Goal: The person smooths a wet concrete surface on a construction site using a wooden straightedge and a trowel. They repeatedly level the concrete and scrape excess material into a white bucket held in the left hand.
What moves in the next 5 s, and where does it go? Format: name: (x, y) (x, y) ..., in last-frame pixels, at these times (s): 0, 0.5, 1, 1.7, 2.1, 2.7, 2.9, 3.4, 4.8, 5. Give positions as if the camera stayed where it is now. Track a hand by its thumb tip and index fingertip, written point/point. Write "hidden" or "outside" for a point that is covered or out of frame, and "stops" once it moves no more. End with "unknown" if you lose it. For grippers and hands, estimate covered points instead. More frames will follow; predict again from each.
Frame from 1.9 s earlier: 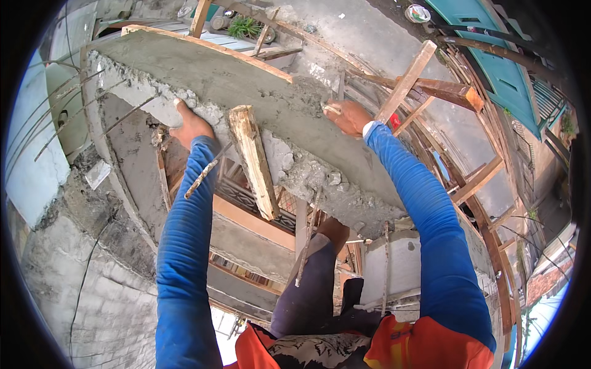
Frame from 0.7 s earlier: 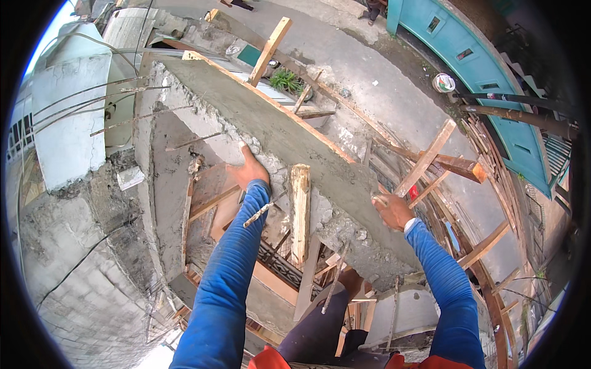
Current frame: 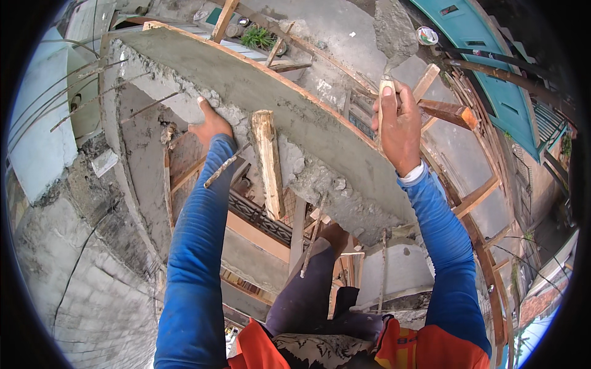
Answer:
metal trowel with wooden handle: (391, 63) (332, 124) (348, 109) (322, 139) (339, 118) (350, 108) (317, 121) (327, 108) (355, 134) (338, 120)
right hand: (384, 91)/(378, 89) (337, 138)/(339, 133) (367, 117)/(353, 126) (335, 150)/(335, 147) (364, 125)/(347, 139) (355, 124)/(356, 112) (321, 131)/(325, 120) (329, 109)/(335, 116) (355, 131)/(365, 148) (337, 116)/(343, 136)

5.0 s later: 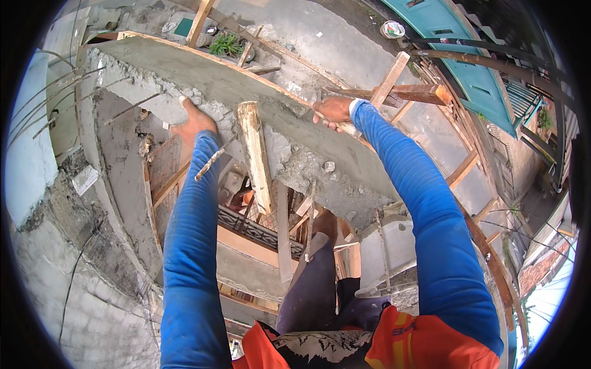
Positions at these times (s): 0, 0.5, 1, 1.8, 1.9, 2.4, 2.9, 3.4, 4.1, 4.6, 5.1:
metal trowel with wooden handle: (316, 111) (333, 121) (487, 228) (376, 284) (378, 284) (441, 289) (365, 111) (332, 128) (318, 116) (313, 118) (396, 79)
left hand: (185, 95)/(172, 132) (193, 89)/(178, 124) (197, 157)/(197, 159) (358, 275)/(354, 260) (357, 276)/(353, 260) (195, 192)/(203, 186) (165, 90)/(144, 114) (176, 89)/(151, 116) stops
right hand: (315, 107)/(322, 126) (338, 120)/(354, 134) (480, 272)/(487, 251) (383, 305)/(387, 290) (384, 308)/(387, 292) (443, 323)/(447, 299) (369, 133)/(372, 121) (343, 142)/(342, 130) (337, 120)/(339, 107) (327, 137)/(324, 126) (385, 102)/(390, 95)

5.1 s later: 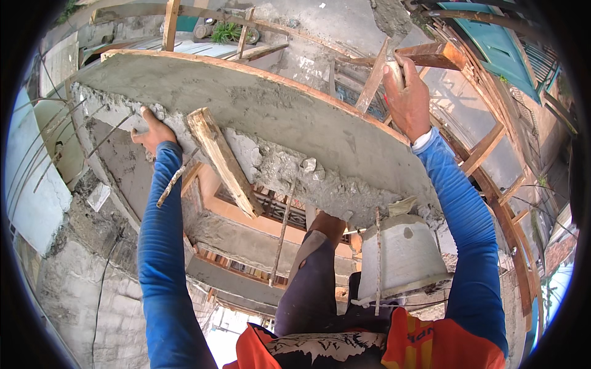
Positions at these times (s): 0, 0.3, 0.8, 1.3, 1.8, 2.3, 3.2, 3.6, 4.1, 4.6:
metal trowel with wooden handle: (392, 42) (349, 94) (326, 108) (300, 107) (339, 25) (318, 80) (359, 102) (460, 120) (409, 318) (404, 294)
left hand: (146, 106)/(134, 132) (145, 109)/(134, 135) (147, 106)/(135, 132) (149, 106)/(136, 132) (149, 106)/(136, 131) (149, 106)/(136, 132) (161, 87)/(147, 110) (206, 196)/(200, 189) (320, 265)/(319, 253) (243, 174)/(218, 170)
right hand: (380, 72)/(388, 63) (354, 117)/(359, 106) (342, 123)/(341, 115) (323, 125)/(323, 115) (340, 56)/(347, 47) (331, 100)/(334, 88) (381, 123)/(385, 107) (463, 147)/(470, 120) (416, 323)/(421, 306) (413, 304)/(424, 286)

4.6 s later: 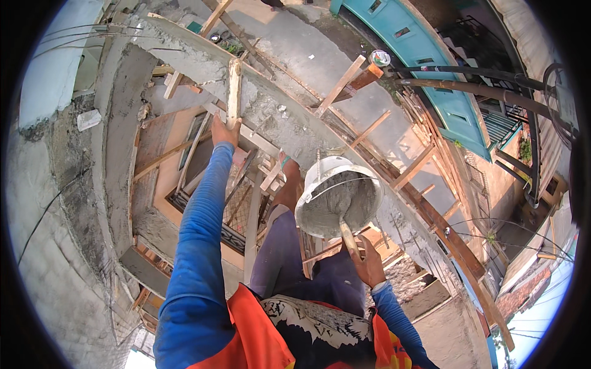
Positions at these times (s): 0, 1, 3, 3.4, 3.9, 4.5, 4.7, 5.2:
wooden straightedge float: (234, 92) (275, 150) (316, 103) (313, 107) (309, 112) (306, 109) stops
left hand: (236, 118)/(220, 111) (264, 171)/(268, 138) (203, 55)/(178, 76) stops
right hand: (353, 251)/(361, 236) (332, 155)/(325, 136) (319, 111)/(325, 100) (314, 114)/(321, 106) (309, 115)/(315, 108) (305, 110)/(310, 101) stops

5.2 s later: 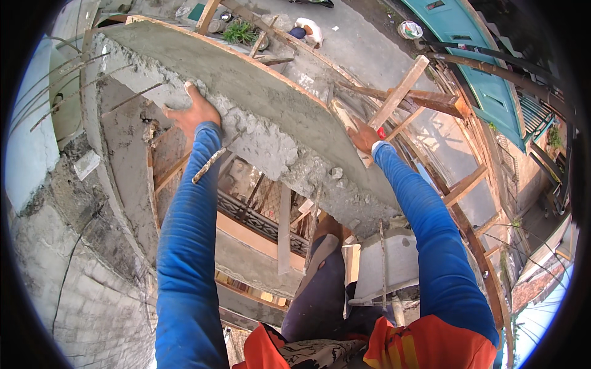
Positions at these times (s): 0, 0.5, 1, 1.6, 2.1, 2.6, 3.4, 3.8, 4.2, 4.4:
wooden straightedge float: (350, 129) (351, 128) (348, 126) (356, 133) (358, 129) (351, 131) (340, 128) (340, 131) (340, 133) (330, 111)
right hand: (347, 129)/(353, 116) (346, 126)/(353, 113) (344, 123)/(351, 110) (351, 128)/(357, 115) (353, 126)/(360, 114) (348, 129)/(353, 116) (334, 125)/(337, 109) (334, 126)/(337, 111) (335, 128)/(337, 112) (334, 113)/(339, 101)

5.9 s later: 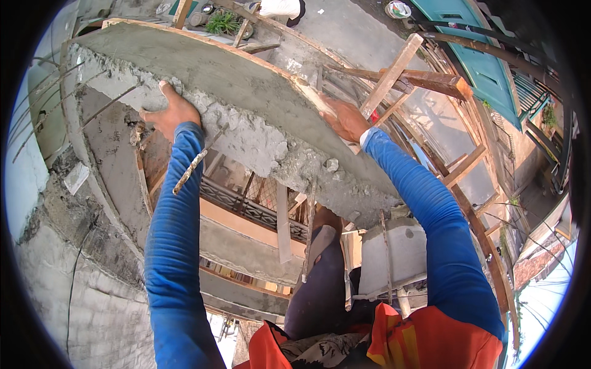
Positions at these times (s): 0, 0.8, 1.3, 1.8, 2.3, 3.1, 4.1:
wooden straightedge float: (325, 112) (309, 97) (316, 101) (315, 107) (320, 113) (305, 101) (310, 113)
right hand: (320, 112)/(319, 90) (309, 97)/(307, 80) (312, 103)/(311, 85) (314, 107)/(313, 88) (318, 114)/(319, 96) (306, 104)/(304, 85) (308, 114)/(303, 93)

